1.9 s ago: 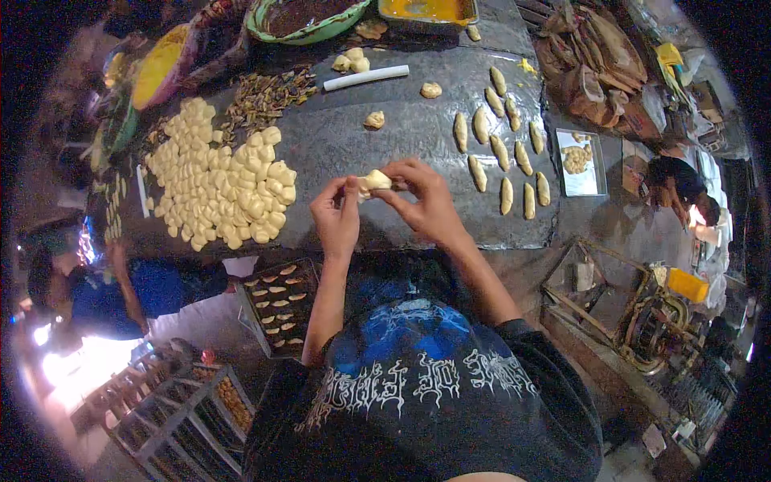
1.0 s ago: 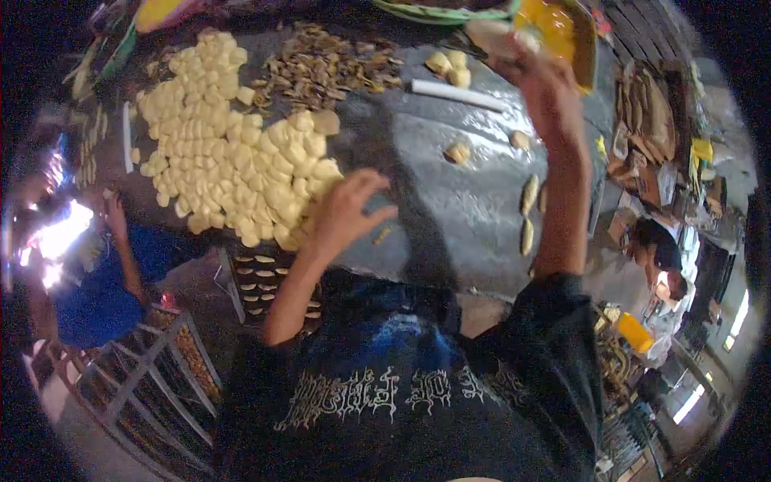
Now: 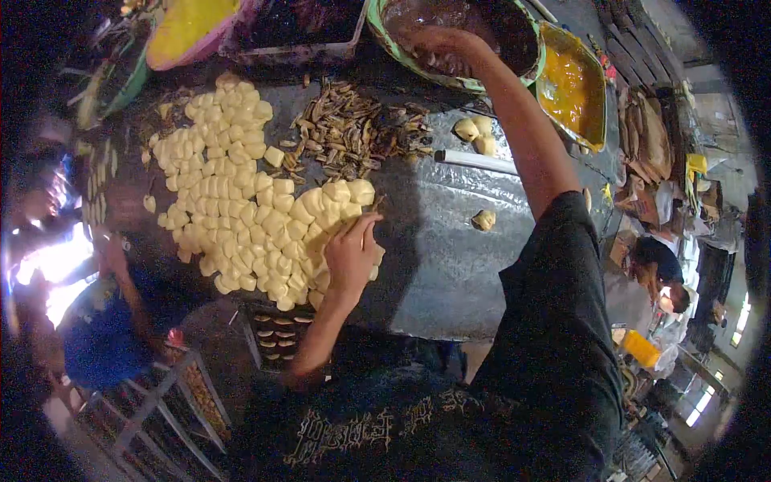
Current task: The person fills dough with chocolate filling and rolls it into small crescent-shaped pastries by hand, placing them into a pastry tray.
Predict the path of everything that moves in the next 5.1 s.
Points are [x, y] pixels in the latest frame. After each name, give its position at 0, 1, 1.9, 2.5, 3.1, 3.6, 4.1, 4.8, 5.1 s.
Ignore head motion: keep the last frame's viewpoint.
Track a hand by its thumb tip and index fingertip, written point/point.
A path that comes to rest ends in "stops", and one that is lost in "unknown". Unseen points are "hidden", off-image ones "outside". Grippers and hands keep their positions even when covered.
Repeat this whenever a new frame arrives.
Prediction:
pale dough piece: [418, 42] [438, 270] [318, 199] [323, 260] [334, 299] [271, 213] [293, 190] [421, 292] [501, 361]
brown banana slice: hidden hidden hidden hidden [418, 167] [414, 161] [342, 146] [414, 418] outside
left hand: [373, 226]/[376, 215] [414, 302]/[424, 281] [289, 222]/[299, 189] [294, 316]/[304, 272] [311, 354]/[313, 313] [229, 244]/[242, 203] [241, 218]/[259, 179] [410, 399]/[410, 325] [475, 456]/[506, 394]
right hand: [403, 40]/[403, 44] [473, 335]/[463, 311] [373, 157]/[353, 145] [362, 153]/[371, 134] [418, 173]/[415, 163] [413, 167]/[419, 154] [344, 150]/[345, 135] [450, 426]/[465, 434] [504, 471]/outside

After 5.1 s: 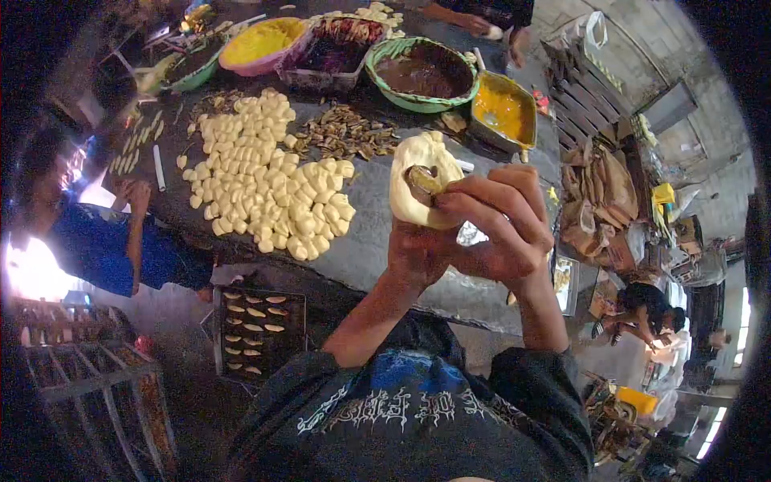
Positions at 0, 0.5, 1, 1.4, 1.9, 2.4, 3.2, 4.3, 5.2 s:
pale dough piece: [425, 181] [441, 209] [407, 247] [414, 259] [414, 254] [411, 251] [411, 251] [414, 232] [414, 231]
white rolling pin: [458, 165] [458, 165] [458, 165] [458, 165] [458, 165] [428, 142] [410, 247] [413, 218] [417, 218]
left hand: [408, 223]/[423, 167] [468, 264]/[465, 196] [411, 247]/[406, 241] [406, 245]/[408, 243] [406, 238]/[407, 236] [385, 224]/[386, 214] [404, 237]/[401, 214] [412, 253]/[415, 230] [406, 244]/[410, 232]
right hand: [440, 224]/[450, 197] [483, 233]/[500, 184] [421, 248]/[425, 245] [421, 248]/[436, 244] [453, 177]/[451, 171] [442, 158]/[435, 137] [417, 250]/[423, 226] [420, 202]/[436, 180] [426, 249]/[422, 236]

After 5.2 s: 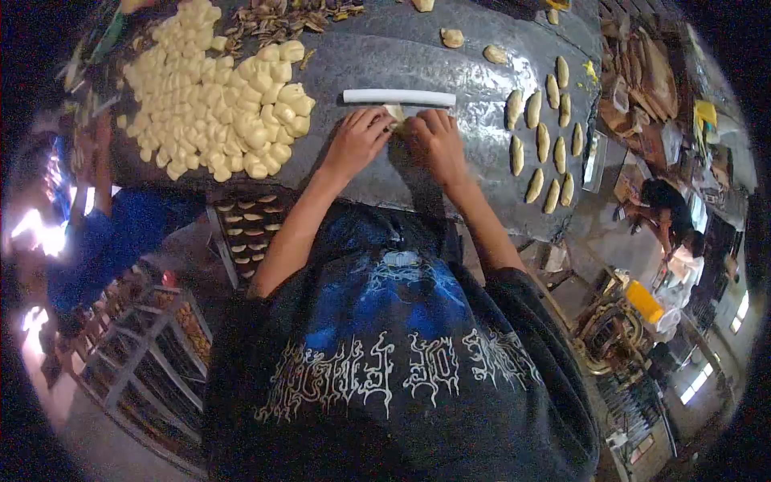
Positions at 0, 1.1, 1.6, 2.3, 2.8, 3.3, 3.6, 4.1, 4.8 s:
pale dough piece: [395, 117] [392, 110] [392, 110] [392, 110] [392, 120] [388, 108] [390, 99] [394, 86] [433, 129]
white rolling pin: [399, 98] [396, 130] [395, 123] [411, 100] [424, 45] stops
left hand: [387, 134]/[391, 117] [381, 125]/[381, 98] [382, 144]/[388, 123] [399, 74]/[394, 44] [389, 145]/[392, 126] [393, 138]/[393, 112] [388, 103]/[373, 70] [388, 96]/[382, 66] [356, 132]/[357, 112]
right hand: [416, 137]/[409, 119] [424, 142]/[416, 118] [423, 137]/[420, 114] [435, 88]/[450, 61] [410, 144]/[405, 127] [406, 143]/[396, 115] [404, 107]/[417, 75] [395, 100]/[407, 65] [433, 132]/[431, 133]

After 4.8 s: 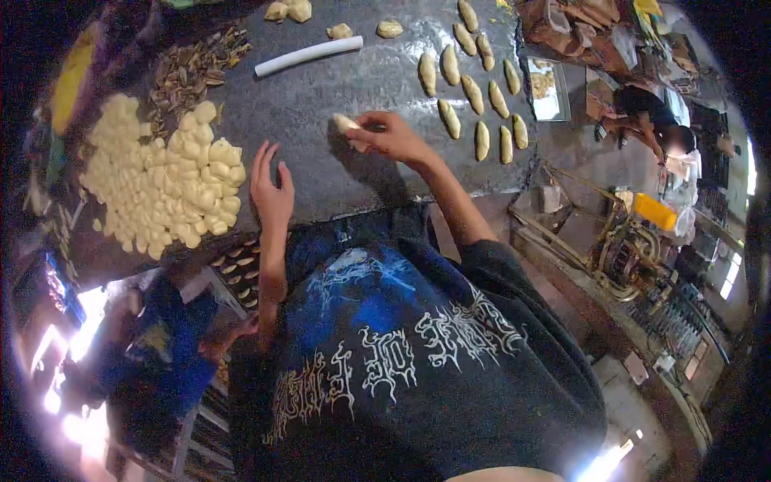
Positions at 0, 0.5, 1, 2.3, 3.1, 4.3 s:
pale dough piece: [349, 130] [430, 141] stops
left hand: [282, 162]/[275, 144] [302, 174]/[295, 157] [306, 200]/[301, 187] [241, 173]/[246, 164] [262, 167]/[266, 159] [208, 192]/[207, 183]
right hand: [349, 134]/[351, 133] [426, 161]/[444, 148] [465, 152]/[470, 146] [419, 120]/[443, 107] [454, 94]/[470, 81] [276, 111]/[282, 87]

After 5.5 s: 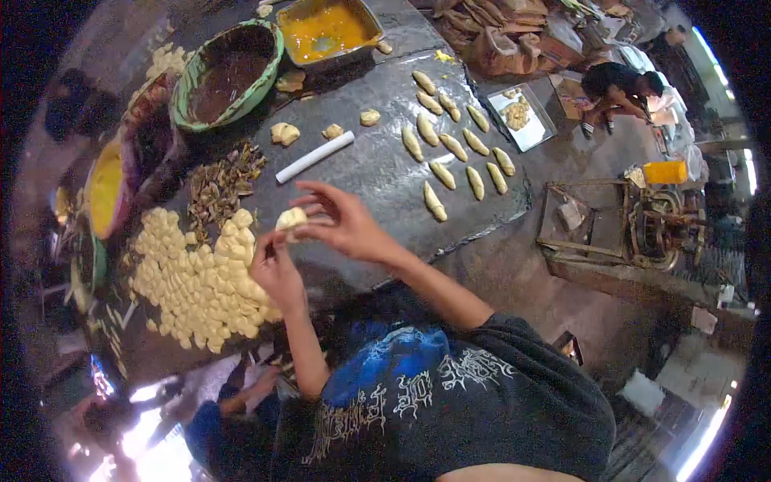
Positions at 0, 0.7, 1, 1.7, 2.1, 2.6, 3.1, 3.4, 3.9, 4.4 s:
pale dough piece: [290, 222] [403, 251] [305, 135] [230, 103] [220, 89] [279, 184] [266, 241] [218, 275] [183, 279] [181, 282]
left hand: [278, 234]/[283, 231] [426, 239]/[424, 224] [308, 218]/[251, 196] [221, 239]/[221, 232] [236, 220]/[235, 209] [273, 203]/[292, 192] [254, 274]/[247, 255] [213, 296]/[206, 277] [178, 298]/[175, 277] [177, 308]/[171, 280]
right hand: [299, 227]/[296, 196] [435, 213]/[385, 216] [313, 127]/[299, 143] [228, 112]/[230, 106] [210, 78]/[215, 86] [310, 168]/[274, 197] [313, 254]/[299, 241] [260, 206]/[259, 205] [216, 203]/[213, 200] [216, 223]/[218, 216]

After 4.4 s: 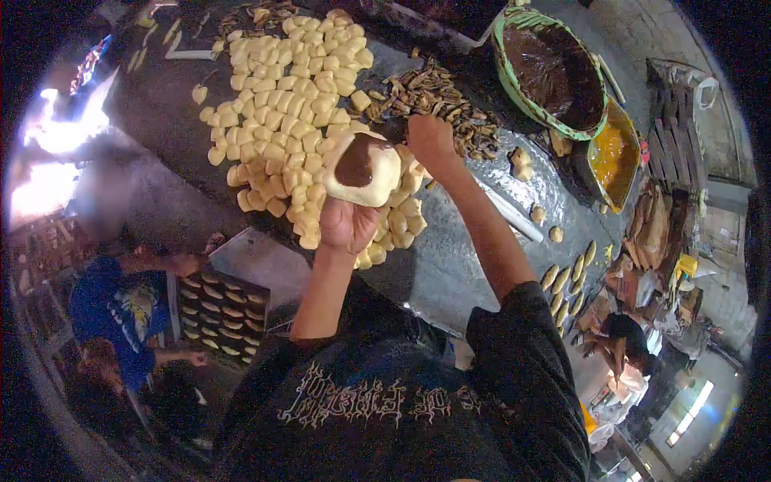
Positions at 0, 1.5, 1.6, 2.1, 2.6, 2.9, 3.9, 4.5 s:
pale dough piece: [363, 169] [515, 164] [521, 177] [577, 436] [568, 478] [528, 341] [474, 266] [474, 266]
white rolling pin: [506, 211] [506, 211] [506, 211] [506, 211] [506, 211] [506, 211] [503, 212] [466, 255]
brown banana slice: hidden [538, 209] [515, 188] [557, 473] hidden hidden hidden hidden
left hand: [320, 180]/[349, 146] [524, 190]/[535, 129] [524, 199]/[539, 141] [535, 469]/[605, 405] outside/[571, 468] [533, 350]/[535, 334] [474, 248]/[480, 228] [468, 264]/[476, 241]
right hand: [407, 135]/[416, 132] [562, 241]/[585, 215] [575, 302]/[620, 292] [567, 463]/[576, 478] [577, 471]/outside [540, 350]/[548, 343] [520, 237]/[533, 222] [484, 281]/[483, 265]

